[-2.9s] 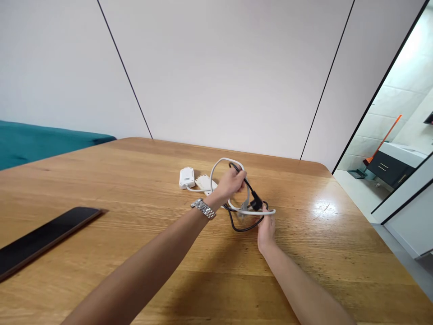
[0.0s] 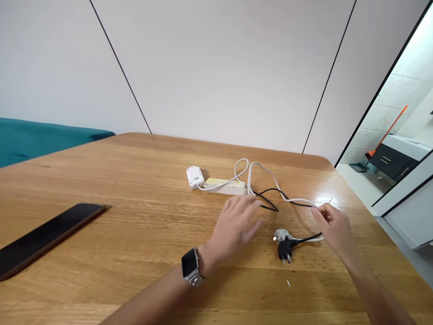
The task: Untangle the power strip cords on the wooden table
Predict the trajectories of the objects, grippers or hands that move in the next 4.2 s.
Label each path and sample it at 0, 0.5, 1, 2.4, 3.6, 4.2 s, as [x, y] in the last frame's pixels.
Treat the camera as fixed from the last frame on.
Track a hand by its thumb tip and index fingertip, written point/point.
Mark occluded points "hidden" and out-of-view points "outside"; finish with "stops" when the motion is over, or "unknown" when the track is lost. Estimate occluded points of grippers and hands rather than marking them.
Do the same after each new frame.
white power strip cord with grey plug: [277, 188] [279, 190] [281, 189] [278, 183] [290, 192] [265, 200]
black power strip cord with black plug: [276, 190] [282, 192] [289, 196] [304, 202] [319, 204] [321, 205]
left hand: [263, 223]/[266, 209] [233, 200]/[234, 198] [247, 202]/[248, 207] [242, 173]/[237, 169] [303, 287]/[292, 281] [253, 231]/[249, 236]
right hand: [310, 209]/[316, 219] [322, 213]/[319, 222] [328, 210]/[337, 222] [335, 210]/[331, 209] [371, 211]/[368, 219] [368, 209]/[364, 217]

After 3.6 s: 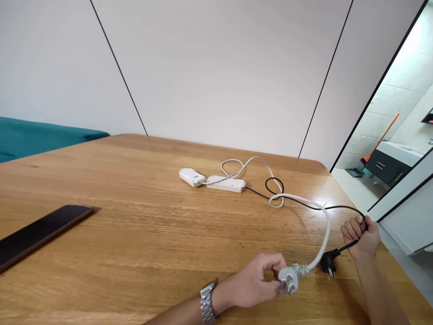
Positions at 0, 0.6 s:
white power strip cord with grey plug: [283, 195] [258, 203]
left hand: [293, 292]/[283, 287] [245, 235]/[241, 241]

